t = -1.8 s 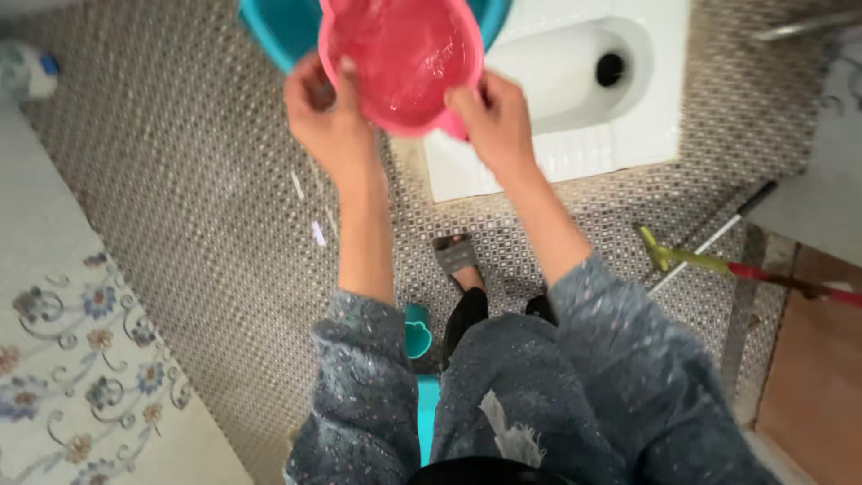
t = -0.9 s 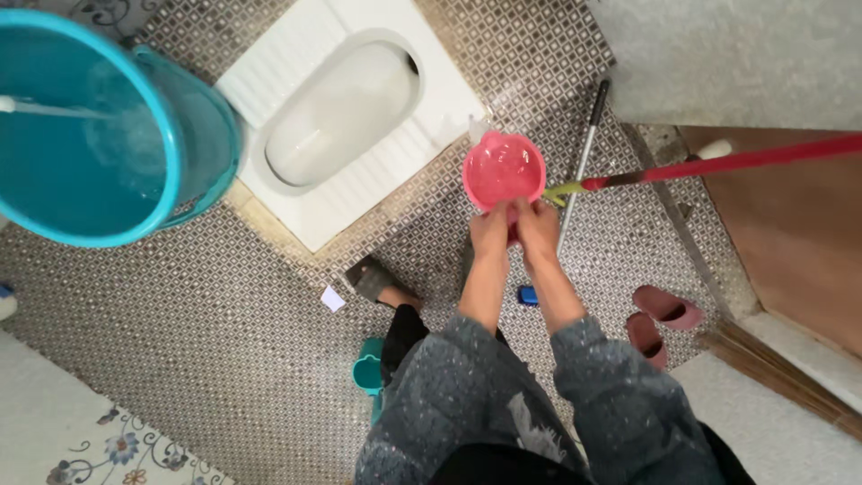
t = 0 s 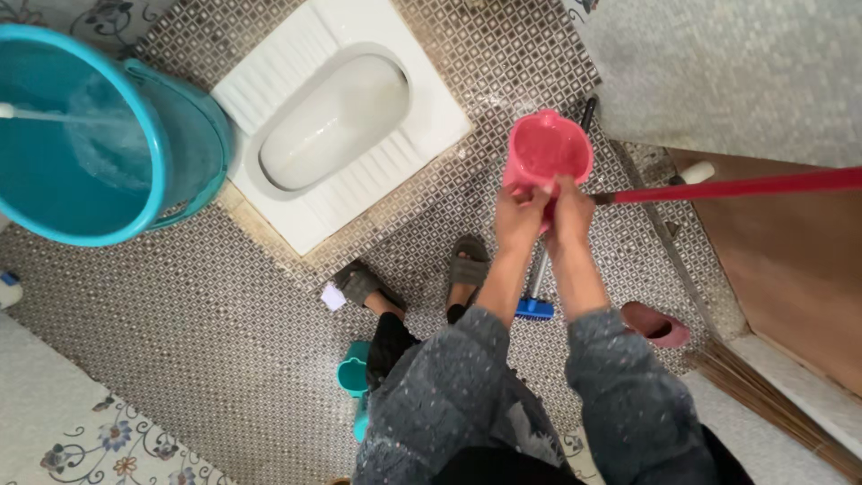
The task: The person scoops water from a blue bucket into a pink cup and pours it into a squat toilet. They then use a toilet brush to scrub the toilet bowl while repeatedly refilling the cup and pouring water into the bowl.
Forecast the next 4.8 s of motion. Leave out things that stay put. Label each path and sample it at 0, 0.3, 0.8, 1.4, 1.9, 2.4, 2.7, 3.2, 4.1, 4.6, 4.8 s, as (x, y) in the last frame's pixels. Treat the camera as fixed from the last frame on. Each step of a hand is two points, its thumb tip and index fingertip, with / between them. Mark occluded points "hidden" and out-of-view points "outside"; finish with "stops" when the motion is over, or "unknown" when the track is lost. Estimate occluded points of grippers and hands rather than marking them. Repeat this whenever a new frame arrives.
pink plastic cup: (547, 152) (569, 113) (509, 156) (322, 79) (354, 156) (273, 167) (202, 196) (351, 330) (463, 332) (555, 278) (596, 266)
left hand: (546, 189)/(523, 184) (567, 156)/(557, 141) (514, 208)/(505, 196) (343, 94)/(345, 84) (380, 217)/(373, 200) (285, 211)/(294, 196) (260, 250)/(256, 233) (374, 366)/(370, 353) (473, 366)/(468, 355) (543, 304)/(541, 292) (564, 299)/(564, 287)
right hand: (562, 176)/(551, 181) (584, 125)/(571, 143) (527, 176)/(528, 193) (345, 48)/(358, 58) (373, 180)/(383, 201) (277, 167)/(312, 173) (228, 221)/(260, 234) (361, 341)/(374, 342) (473, 346)/(476, 359) (542, 292)/(557, 305) (565, 285)/(584, 295)

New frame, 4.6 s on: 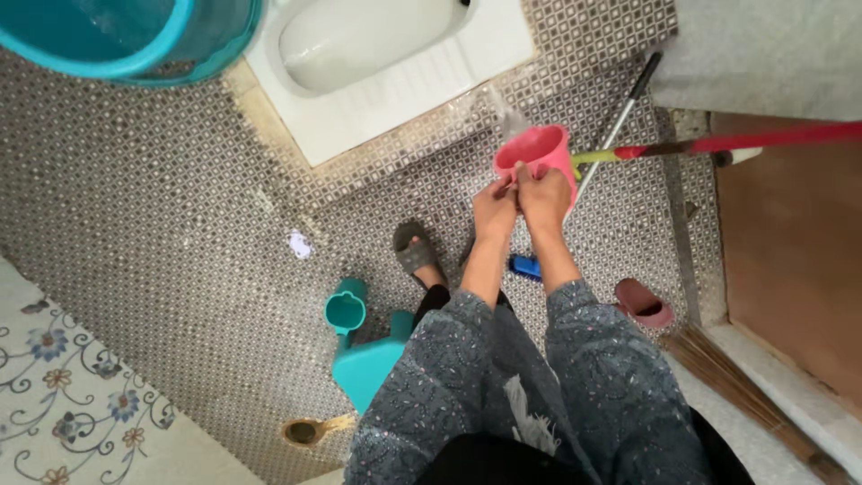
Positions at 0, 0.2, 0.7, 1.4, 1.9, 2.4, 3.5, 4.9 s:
pink plastic cup: (535, 155) (582, 140) (514, 169) (362, 159) outside outside outside (300, 116)
left hand: (515, 185)/(515, 175) (539, 179)/(541, 168) (509, 207)/(511, 203) (381, 195)/(384, 203) (123, 34)/(146, 34) outside (48, 34)/(71, 31) (311, 150)/(325, 153)
right hand: (519, 163)/(531, 183) (547, 152)/(563, 170) (526, 187)/(527, 202) (368, 181)/(394, 197) outside/(106, 10) outside outside (311, 136)/(322, 151)

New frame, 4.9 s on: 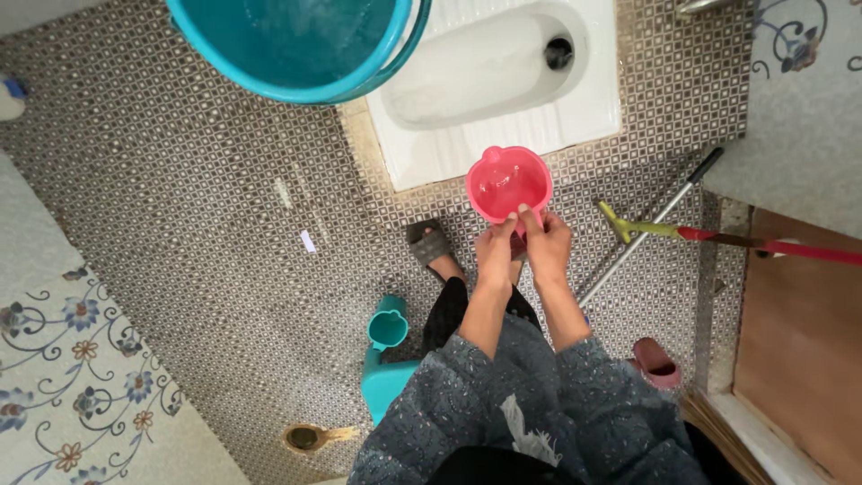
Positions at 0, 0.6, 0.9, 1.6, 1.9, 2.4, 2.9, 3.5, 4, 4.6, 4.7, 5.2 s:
pink plastic cup: (509, 186) (486, 154) (518, 188) (648, 163) (666, 167) (609, 237) (540, 234) (532, 228) (524, 234) (361, 146) (345, 129) (308, 53)
left hand: (510, 216)/(516, 219) (488, 195)/(497, 194) (520, 236)/(518, 230) (638, 202)/(646, 180) (644, 219)/(645, 200) (595, 279)/(597, 267) (510, 264)/(517, 258) (529, 268)/(535, 263) (526, 277)/(530, 278) (361, 200)/(367, 203) (342, 192)/(349, 193) (277, 113)/(287, 115)
right hand: (524, 207)/(524, 219) (498, 180)/(506, 195) (538, 224)/(536, 235) (647, 165)/(643, 174) (673, 197)/(669, 206) (615, 260)/(615, 269) (517, 253)/(530, 249) (548, 254)/(548, 259) (548, 261)/(550, 279) (384, 180)/(382, 191) (365, 169)/(363, 180) (317, 101)/(312, 112)

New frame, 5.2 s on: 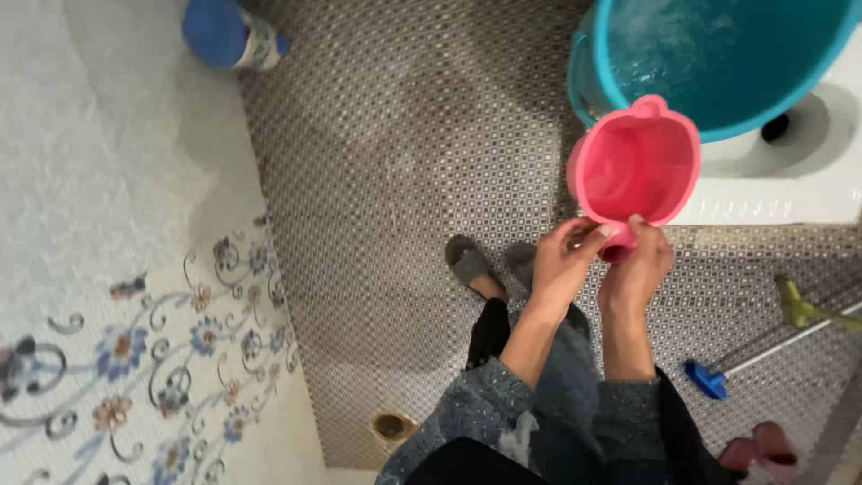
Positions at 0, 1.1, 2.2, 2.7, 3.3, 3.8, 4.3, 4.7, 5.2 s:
pink plastic cup: (634, 168) (578, 81) (628, 18) (632, 13) (627, 7) (616, 15) (408, 158) stops
large blue bucket: (714, 57) (714, 57) (714, 57) (714, 57) (714, 57) (714, 57) outside outside (480, 10)
left hand: (608, 229)/(606, 227) (556, 43)/(537, 36) outside outside outside outside outside outside (358, 19)/(344, 11)
right hand: (642, 220)/(632, 228) (573, 124)/(583, 128) (620, 47)/(634, 51) (626, 50)/(634, 55) (629, 54)/(637, 57) (617, 63)/(623, 65) (655, 98)/(623, 123) (658, 93)/(624, 128) (529, 114)/(532, 133)

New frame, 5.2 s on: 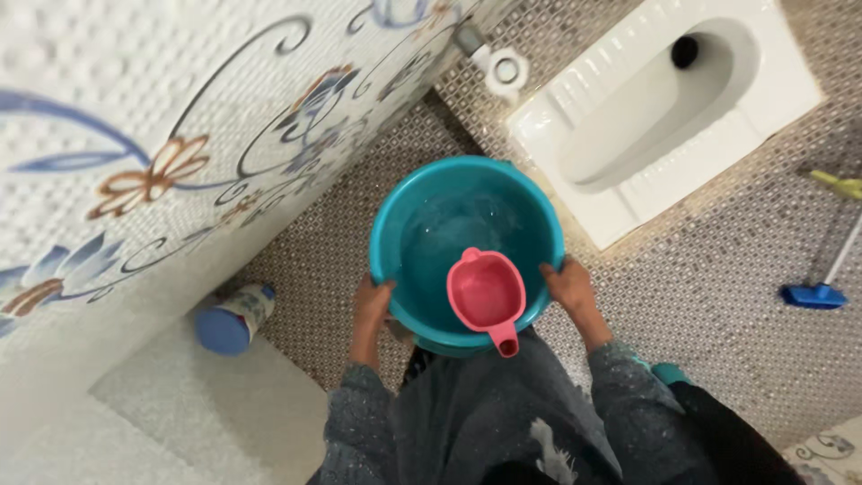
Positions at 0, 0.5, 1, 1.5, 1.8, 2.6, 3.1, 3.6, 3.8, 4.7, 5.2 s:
pink plastic cup: (486, 292) (486, 292) (486, 292) (446, 272) (452, 235) (428, 255) (463, 180) (484, 162) (499, 205) (543, 306) (540, 264)
large blue bucket: (466, 253) (362, 257) (369, 236) (384, 243) stops
left hand: (391, 283)/(379, 274) (339, 314)/(322, 307) (372, 300)/(354, 296) (395, 278)/(390, 286) (417, 263)/(409, 253) (395, 272)/(395, 267) (432, 209)/(421, 195) (474, 197)/(468, 179) (493, 237)/(489, 221) (556, 334)/(553, 322) (547, 317)/(539, 322)
right hand: (543, 266)/(554, 271) (452, 249)/(469, 239) (459, 262)/(475, 248) (428, 285)/(451, 281) (422, 254)/(439, 237) (431, 268)/(433, 256) (469, 211)/(473, 209) (509, 194)/(513, 202) (523, 230)/(523, 233) (574, 330)/(567, 328) (554, 334)/(549, 328)

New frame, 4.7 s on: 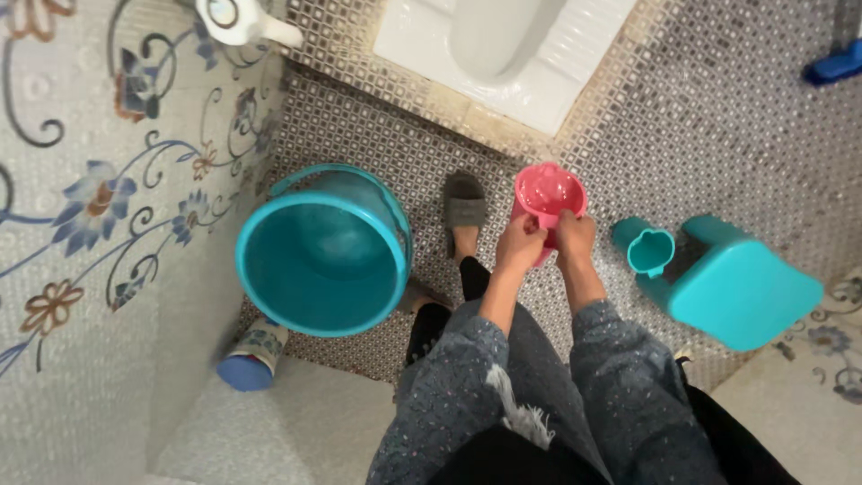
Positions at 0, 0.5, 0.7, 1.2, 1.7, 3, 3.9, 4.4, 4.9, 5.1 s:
pink plastic cup: (548, 199) (509, 190) (443, 236) (505, 344) (641, 305) outside outside outside outside outside
left hand: (541, 227)/(535, 216) (499, 221)/(501, 229) (445, 280)/(452, 266) (487, 381)/(501, 359) (623, 359)/(625, 334) outside outside/(683, 16) (721, 30)/(741, 24) outside outside
right hand: (564, 211)/(556, 213) (522, 232)/(515, 229) (469, 274)/(466, 267) (535, 406)/(520, 382) outside outside outside outside outside outside

